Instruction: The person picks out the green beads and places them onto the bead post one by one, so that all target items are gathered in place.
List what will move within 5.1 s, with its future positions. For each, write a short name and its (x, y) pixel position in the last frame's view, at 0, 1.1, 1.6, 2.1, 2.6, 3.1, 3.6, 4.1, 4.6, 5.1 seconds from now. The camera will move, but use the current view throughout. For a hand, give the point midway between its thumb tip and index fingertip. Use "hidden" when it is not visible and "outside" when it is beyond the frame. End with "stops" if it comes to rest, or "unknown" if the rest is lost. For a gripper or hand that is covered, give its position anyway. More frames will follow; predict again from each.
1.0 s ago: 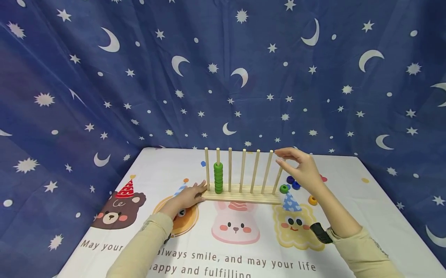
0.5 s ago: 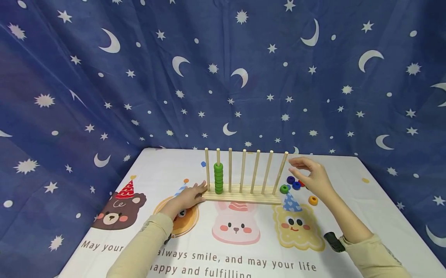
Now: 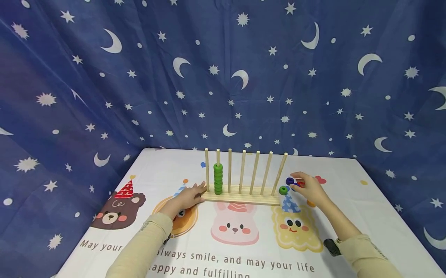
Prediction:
green wooden bead: (283, 190) (283, 190) (283, 190) (283, 190) (285, 191) (286, 191) (290, 191) (293, 194) (291, 193) (284, 187)
right hand: (290, 180) (285, 192) (285, 192) (284, 191) (285, 192) (286, 193) (290, 195) (291, 197) (290, 194) (283, 188)

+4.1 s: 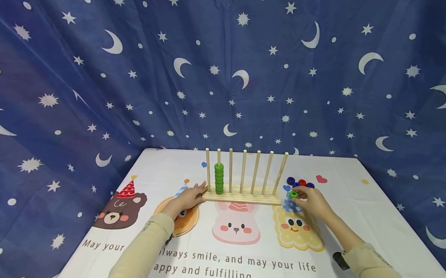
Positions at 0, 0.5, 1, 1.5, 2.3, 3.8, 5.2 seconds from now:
green wooden bead: (293, 194) (292, 192) (285, 186) (270, 176) (256, 161) (220, 144) (219, 161)
right hand: (292, 196) (291, 194) (284, 188) (270, 177) (255, 162) (219, 145) (216, 149)

